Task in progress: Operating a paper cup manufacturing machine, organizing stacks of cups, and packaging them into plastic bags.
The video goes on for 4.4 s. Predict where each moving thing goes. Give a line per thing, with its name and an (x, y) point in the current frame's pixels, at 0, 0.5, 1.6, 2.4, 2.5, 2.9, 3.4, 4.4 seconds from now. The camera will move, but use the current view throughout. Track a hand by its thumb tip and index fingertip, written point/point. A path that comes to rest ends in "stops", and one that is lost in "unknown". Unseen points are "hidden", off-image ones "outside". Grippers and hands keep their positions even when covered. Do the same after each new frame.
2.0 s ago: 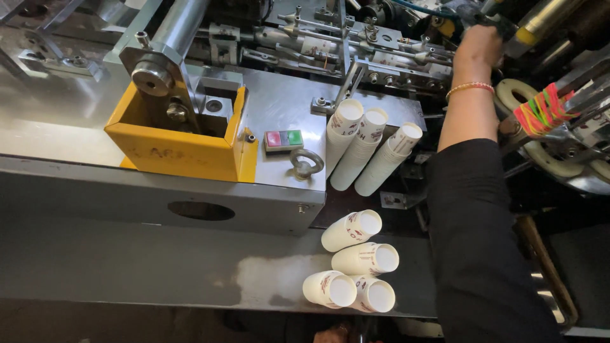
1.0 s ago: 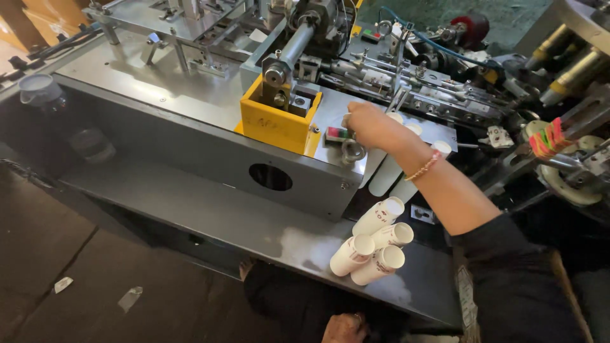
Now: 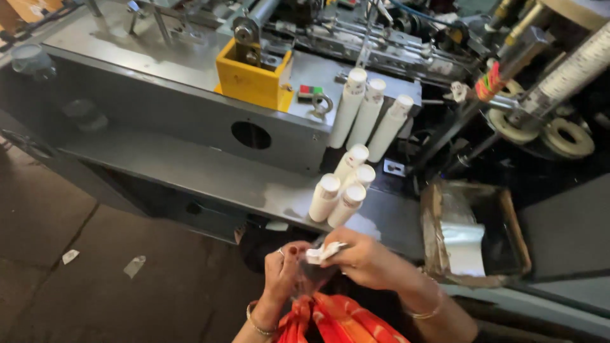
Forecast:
crumpled white paper cup scrap: (324, 252) (302, 247) outside hidden hidden hidden hidden hidden
clear plastic bag: (307, 278) (312, 297) hidden outside outside (319, 316) (346, 321) (352, 210)
left hand: (296, 253)/(309, 255) (307, 271)/(312, 259) outside outside (255, 329)/(260, 328) (302, 296)/(299, 287) (332, 282)/(338, 269) (299, 222)/(301, 219)
right hand: (338, 265)/(324, 263) (303, 263)/(293, 257) (253, 295)/(246, 328) outside outside (332, 304)/(328, 307) (346, 281)/(342, 278) (343, 212)/(343, 207)

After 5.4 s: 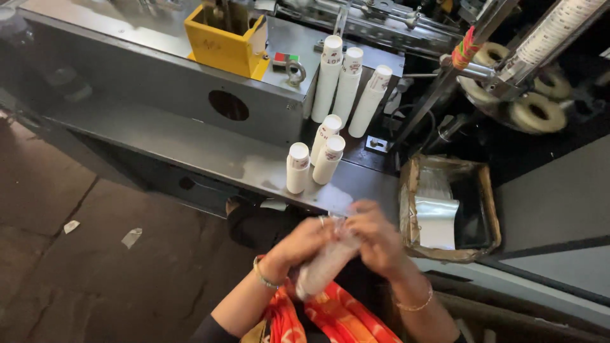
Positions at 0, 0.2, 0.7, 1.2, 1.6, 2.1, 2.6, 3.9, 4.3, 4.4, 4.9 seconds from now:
short stack of white paper cups: (326, 264) (331, 283) (516, 335) hidden hidden hidden hidden hidden hidden hidden hidden
clear plastic bag: (328, 259) (329, 284) (514, 339) hidden hidden hidden hidden hidden hidden hidden hidden
clear plastic bag: hidden hidden hidden hidden (422, 219) (371, 228) (340, 253) (388, 243) (367, 238) (355, 253) (344, 276)
left hand: (339, 232)/(342, 224) (348, 265)/(343, 247) (332, 220)/(333, 221) (328, 228)/(328, 231) (372, 218)/(371, 219) (334, 211)/(342, 210) (346, 230)/(338, 235) (359, 266)/(368, 259) (331, 218)/(332, 225) (336, 225)/(338, 231) (325, 245)/(332, 235)
right hand: (349, 227)/(348, 227) (347, 247)/(355, 243) (489, 270)/(492, 269) (438, 185)/(434, 178) (442, 226)/(440, 209) (412, 235)/(409, 230) (369, 243)/(363, 238) unknown

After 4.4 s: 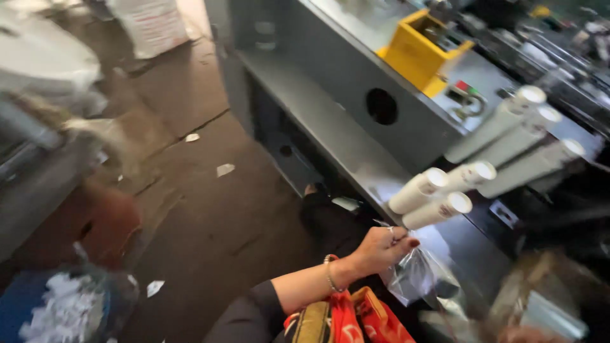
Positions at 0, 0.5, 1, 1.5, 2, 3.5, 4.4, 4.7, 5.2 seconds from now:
clear plastic bag: (419, 276) (407, 287) (411, 301) (377, 280) (382, 290) (378, 293) (391, 294) (394, 293) (398, 295)
left hand: (411, 242)/(409, 249) (398, 252)/(411, 246) (409, 283)/(403, 275) (374, 252)/(368, 260) (380, 279)/(377, 280) (394, 275)/(388, 276) (396, 278)/(390, 280) stops
right hand: (508, 275)/(501, 264) (419, 278)/(415, 284) (404, 265)/(404, 267) (437, 233)/(435, 230) (433, 92)/(432, 85) (440, 92)/(437, 80) outside outside outside

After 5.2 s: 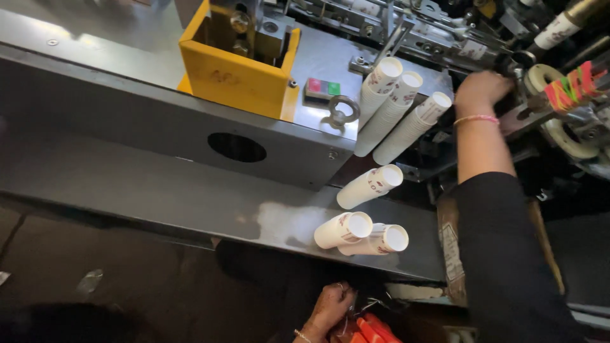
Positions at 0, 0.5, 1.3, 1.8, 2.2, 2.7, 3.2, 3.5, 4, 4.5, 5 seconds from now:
crumpled white paper scrap: hidden hidden hidden (325, 162) (198, 193) stops
short stack of white paper cups: (378, 240) (378, 240) (378, 240) (378, 240) (378, 240) (378, 240) (378, 240) (378, 240) (378, 240) (378, 240) (347, 262)
clear plastic bag: (362, 305) (360, 305) (363, 302) (349, 316) (339, 326) (333, 322) (320, 331) outside outside (363, 292) (350, 241)
left hand: (354, 290)/(349, 293) (352, 291)/(347, 294) (350, 289)/(345, 294) (342, 299)/(338, 298) (331, 303)/(330, 302) (326, 303)/(323, 303) (311, 310)/(305, 322) (332, 306)/(329, 317) (343, 297)/(342, 316) (339, 274)/(345, 277) (315, 272)/(318, 270)
right hand: (478, 77)/(486, 78) (467, 84)/(489, 72) (479, 57)/(492, 57) (351, 143)/(347, 140) (280, 159)/(274, 158) (313, 96)/(314, 97) (406, 253)/(394, 251) (363, 328)/(350, 324) (372, 308)/(371, 314) (379, 247)/(379, 249) (343, 252)/(339, 242)

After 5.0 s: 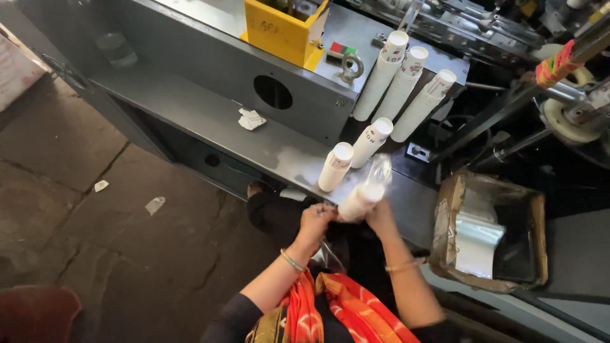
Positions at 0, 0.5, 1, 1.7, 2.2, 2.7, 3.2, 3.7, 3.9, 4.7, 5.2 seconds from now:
short stack of white paper cups: (360, 201) (355, 268) (371, 269) hidden hidden hidden hidden hidden hidden hidden hidden
short stack of white paper cups: (372, 142) (372, 142) (372, 142) (372, 142) (343, 160) stops
short stack of white paper cups: (335, 167) (335, 167) (335, 167) (320, 158) (317, 148) (324, 151) stops
clear plastic bag: (370, 189) (357, 262) (375, 265) hidden hidden hidden hidden hidden hidden hidden hidden
clear plastic bag: (329, 257) (329, 257) hidden hidden hidden hidden (346, 215) (362, 208) (400, 185) (363, 239) (370, 259)
left hand: (334, 210)/(337, 210) (371, 222)/(377, 212) (382, 246)/(382, 237) (325, 186)/(318, 163) (325, 179)/(316, 166) (319, 188)/(311, 188) (326, 179)/(330, 181) (350, 191)/(346, 199) (367, 231)/(369, 232) (357, 213)/(366, 204) (366, 237)/(358, 234)
right hand: (362, 199)/(360, 189) (386, 218)/(387, 215) (394, 277)/(401, 265) (375, 159)/(382, 139) (337, 179)/(354, 160) (354, 200)/(360, 185) (372, 220)/(366, 233) (371, 217)/(365, 217) (401, 186)/(399, 187) (372, 218)/(372, 219) (360, 210)/(361, 213)

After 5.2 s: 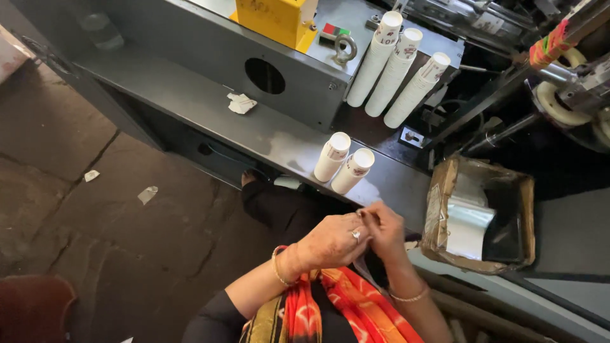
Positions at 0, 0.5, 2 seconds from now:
clear plastic bag: (374, 262) (412, 139) hidden
left hand: (370, 240)/(362, 237) (344, 178)/(346, 179) (393, 206)/(385, 206)
right hand: (363, 211)/(365, 214) (373, 160)/(370, 160) outside

